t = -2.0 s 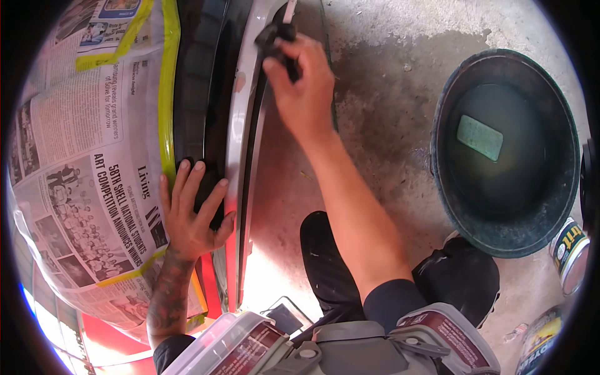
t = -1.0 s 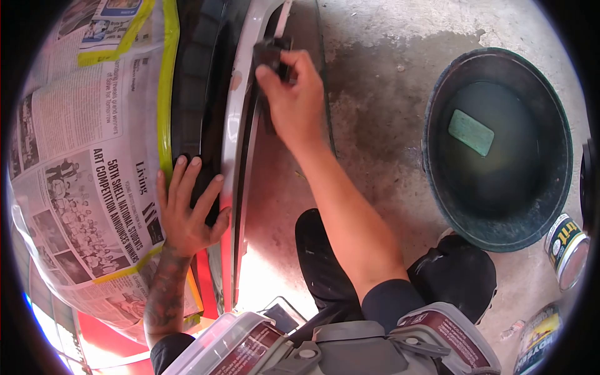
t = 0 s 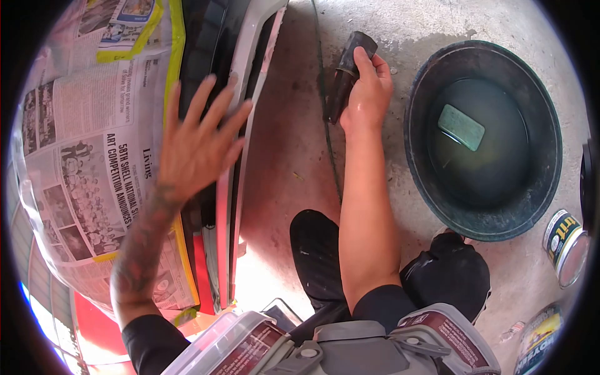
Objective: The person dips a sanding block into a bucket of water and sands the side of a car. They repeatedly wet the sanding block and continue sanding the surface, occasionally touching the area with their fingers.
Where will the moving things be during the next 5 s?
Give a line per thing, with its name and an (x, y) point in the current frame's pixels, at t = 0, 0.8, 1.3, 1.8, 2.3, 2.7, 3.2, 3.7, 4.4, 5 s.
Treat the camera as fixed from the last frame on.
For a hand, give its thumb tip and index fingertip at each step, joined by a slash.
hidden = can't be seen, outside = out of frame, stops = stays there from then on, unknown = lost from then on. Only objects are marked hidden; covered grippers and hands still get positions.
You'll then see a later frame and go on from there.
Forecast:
long dark sanding block: (343, 82) (357, 79) (342, 81) (258, 113) (248, 114) (242, 120) (242, 104) (248, 87) (253, 72) (273, 120)
dark sandpaper sheet: (358, 52) (372, 49) (354, 50) (267, 80) (258, 77) (253, 84) (256, 65) (264, 51) (268, 39) (264, 83)
left hand: (236, 141)/(244, 106) (247, 47)/(268, 30) (237, 78)/(256, 60) (218, 158)/(228, 135) (221, 179)/(224, 155) (218, 179)/(222, 156) stops
right hand: (359, 50)/(362, 52) (375, 46)/(378, 45) (356, 47)/(359, 46) (264, 79)/(270, 73) (255, 77)/(258, 80) (251, 79)/(257, 83) (252, 68)/(261, 73) (260, 53)/(263, 58) (264, 41)/(267, 46) (261, 83)/(270, 74)

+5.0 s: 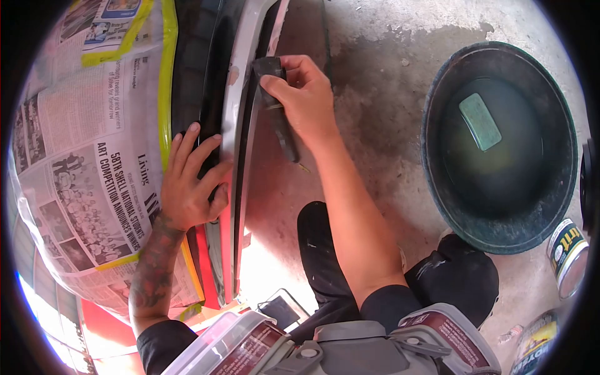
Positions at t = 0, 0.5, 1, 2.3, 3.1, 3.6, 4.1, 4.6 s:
long dark sanding block: (278, 117) (277, 90) (268, 104) (506, 174) (363, 207) stops
dark sandpaper sheet: (268, 77) (259, 84) (254, 114) (518, 96) (458, 50) (279, 94) (263, 114) (259, 113)
left hand: (219, 183)/(223, 163) (219, 183)/(223, 163) (220, 183)/(224, 162) (216, 223)/(205, 199) (225, 242)/(208, 223) stops
right hand: (265, 78)/(275, 67) (275, 95)/(271, 28) (270, 124)/(262, 53) (512, 101)/(521, 96) (445, 42)/(461, 31) (258, 72)/(270, 62) (235, 81)/(247, 78) (236, 75)/(254, 78)

